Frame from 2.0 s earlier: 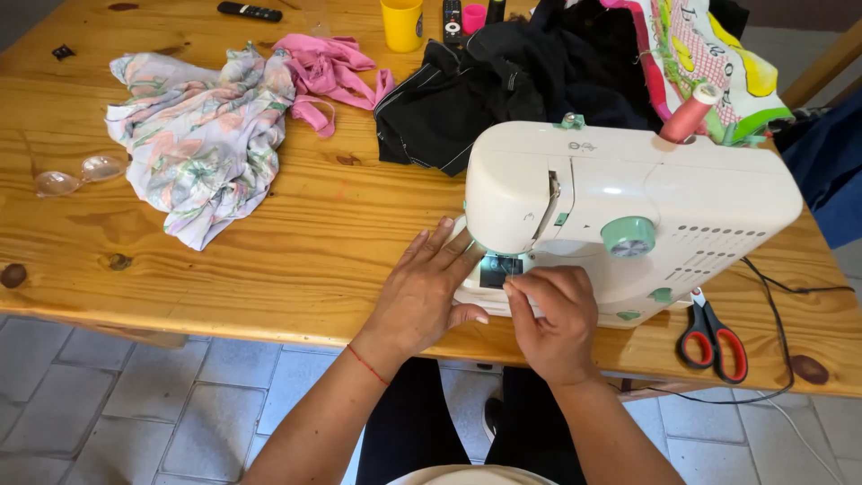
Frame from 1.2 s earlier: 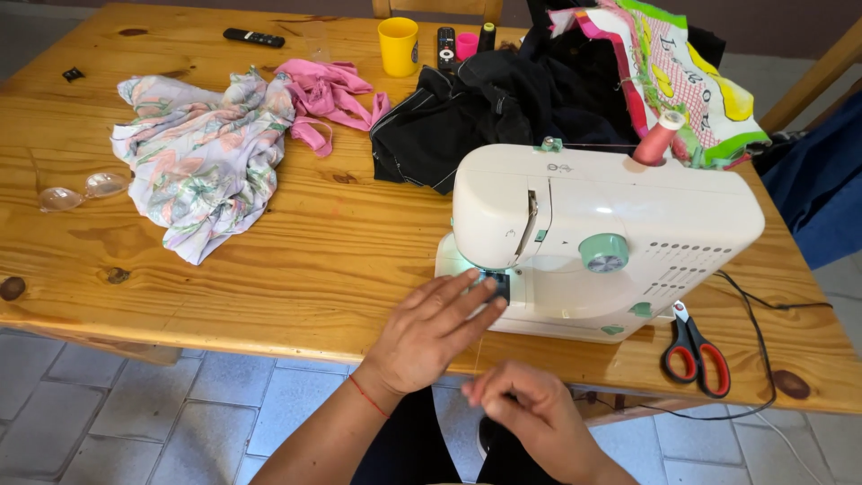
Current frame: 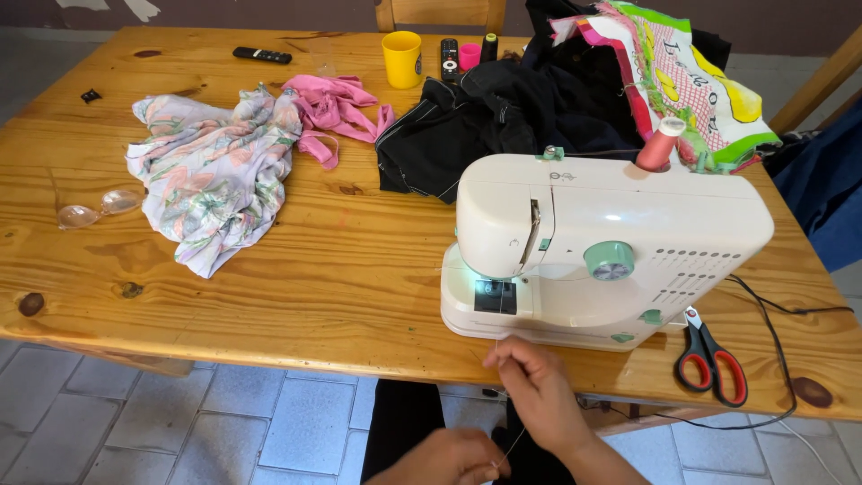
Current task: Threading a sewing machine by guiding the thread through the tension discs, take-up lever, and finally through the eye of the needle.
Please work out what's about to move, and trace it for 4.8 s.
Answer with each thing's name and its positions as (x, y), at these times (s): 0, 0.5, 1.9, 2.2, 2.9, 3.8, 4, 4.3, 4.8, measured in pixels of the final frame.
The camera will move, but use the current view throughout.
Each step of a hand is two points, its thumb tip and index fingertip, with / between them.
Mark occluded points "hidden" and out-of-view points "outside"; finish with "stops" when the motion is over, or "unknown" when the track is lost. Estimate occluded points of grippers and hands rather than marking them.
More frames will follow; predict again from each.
red and black scissors: (700, 339) (700, 339) (699, 337) (698, 353) (609, 448) (626, 451) (725, 398) (735, 333) (706, 326)
pink sewing thread: (504, 353) (499, 311) (488, 355) (492, 360) (502, 377) (506, 371) hidden hidden hidden
tangled scrap of pink thread: hidden hidden hidden hidden (500, 439) (499, 445) (478, 426) (443, 395) (407, 291)
left hand: (501, 473)/(504, 471) (504, 372)/(518, 368) (468, 387)/(483, 385) (506, 431)/(516, 420) (496, 468)/(505, 462) (501, 472)/(509, 468) outside/(487, 457) (439, 426)/(445, 409) (414, 227)/(413, 224)
right hand: (501, 359)/(488, 369) outside (712, 327)/(720, 312) (693, 311)/(705, 296) (570, 448)/(552, 436) (569, 452)/(557, 436) (751, 421)/(746, 411) (744, 372)/(729, 369) (738, 379)/(696, 352)

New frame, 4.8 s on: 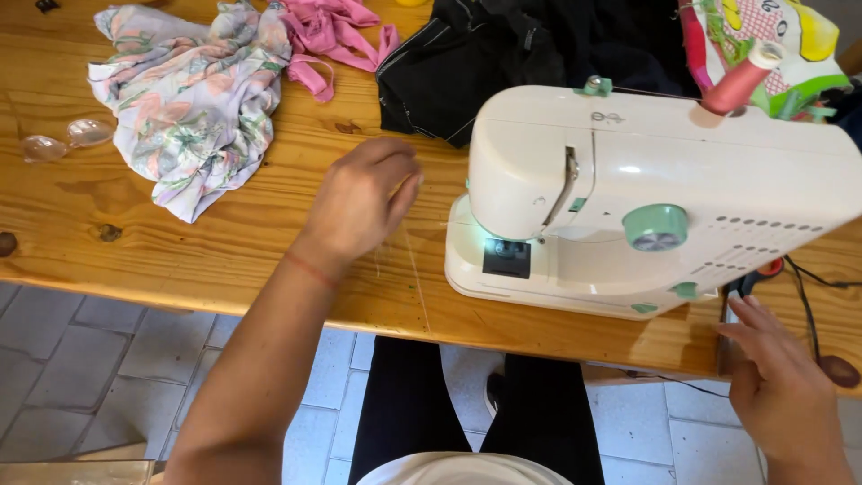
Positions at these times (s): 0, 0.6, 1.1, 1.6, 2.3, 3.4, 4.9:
tangled scrap of pink thread: (408, 249) hidden hidden hidden (327, 210) stops
left hand: (417, 176)/(417, 173) (471, 202)/(499, 205) (376, 205)/(392, 196) (359, 222)/(378, 194) (186, 234)/(181, 217) (451, 229)/(452, 207) (450, 207)/(449, 174)
right hand: (764, 356)/(721, 325) (689, 288)/(713, 254) (703, 322)/(775, 281) (608, 353)/(604, 344) (392, 333)/(405, 338) (725, 341)/(721, 320) (665, 307)/(711, 258)

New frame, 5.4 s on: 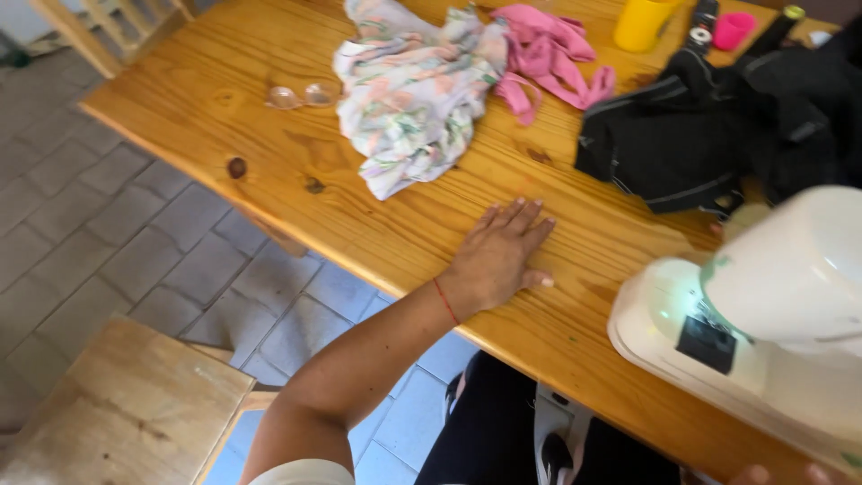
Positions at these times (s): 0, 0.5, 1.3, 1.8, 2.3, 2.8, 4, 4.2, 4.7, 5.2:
dark plastic bobbin cover: (706, 344) (706, 344) (706, 344) (706, 344) (706, 344) (706, 344) (706, 344) (697, 345) (692, 351) (702, 362)
left hand: (546, 277)/(543, 222) (514, 259)/(504, 208) (629, 263)/(681, 274) (723, 255)/(722, 252) (613, 215)/(622, 211) (628, 367)/(636, 369) (677, 367)/(696, 333) (684, 359)/(700, 330) (686, 367)/(699, 341) (696, 369)/(707, 351)

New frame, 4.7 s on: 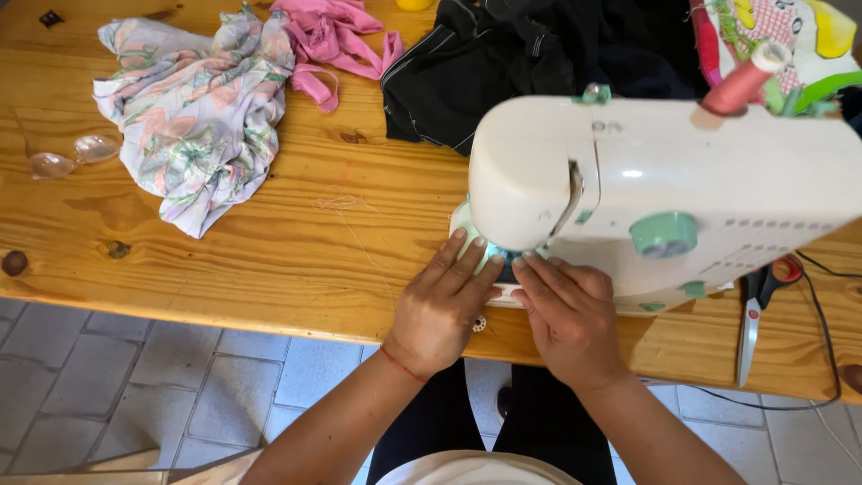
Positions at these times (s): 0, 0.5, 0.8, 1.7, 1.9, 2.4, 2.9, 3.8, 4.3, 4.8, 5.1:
dark plastic bobbin cover: (506, 269) (514, 276) (514, 289) (726, 325) (773, 333) stops
bobbin with white thread: hidden hidden hidden (510, 263) (510, 263) (510, 263) (510, 264) (572, 362) (814, 373) outside hidden
left hand: (506, 285)/(504, 259) (508, 285)/(509, 266) (510, 284)/(515, 270) (471, 309)/(469, 282) (498, 306)/(493, 272) (500, 294)/(500, 270) (509, 268)/(499, 276) (529, 352)/(559, 315) (445, 265)/(471, 266) (475, 231)/(450, 244) (426, 197)/(430, 193)
right hand: (515, 290)/(513, 261) (514, 290)/(513, 261) (518, 291)/(511, 268) (755, 337)/(746, 308) (596, 317)/(559, 277) (567, 270)/(523, 263) (573, 269)/(559, 272) (561, 371)/(561, 351) (828, 389)/(799, 364) outside (703, 266)/(704, 254)

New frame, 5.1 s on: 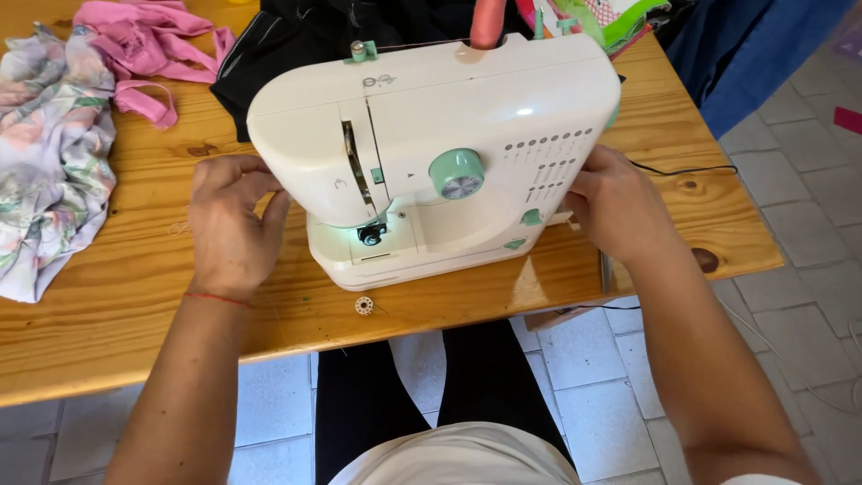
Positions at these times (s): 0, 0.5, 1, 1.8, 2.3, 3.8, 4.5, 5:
metal bobbin with pink thread: (364, 306) (364, 306) (373, 311) (364, 244) (374, 233) stops
left hand: (284, 194)/(285, 189) (270, 252)/(266, 231) (376, 315)/(381, 299) (360, 259)/(371, 252) (368, 248)/(374, 250) (344, 238)/(331, 220) (372, 322)/(378, 324) (411, 372)/(422, 356)
right hand: (563, 198)/(561, 187) (600, 221)/(592, 213) (389, 314)/(390, 303) (409, 269)/(414, 270) (422, 229)/(426, 235) (396, 166)/(399, 152) (583, 293)/(581, 279) (646, 261)/(623, 249)

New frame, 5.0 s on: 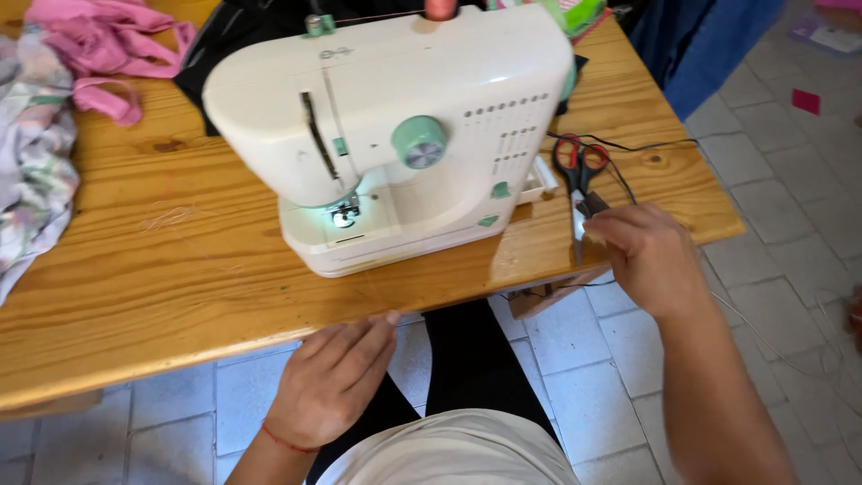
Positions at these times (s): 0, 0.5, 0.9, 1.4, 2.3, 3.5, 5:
pink sewing thread: hidden hidden hidden (374, 311) (331, 297) (360, 299) (366, 286)
left hand: (384, 351)/(395, 335) (362, 352)/(375, 339) (306, 315)/(325, 301) (367, 309)/(376, 289) (344, 356)/(358, 358) (351, 305)/(357, 300) (349, 301)/(351, 302)
right hand: (613, 235)/(590, 225) (441, 283)/(440, 266) (374, 248)/(369, 230) (393, 296)/(381, 298) (405, 165)/(401, 185) (369, 301)/(366, 293) (400, 259)/(400, 262)

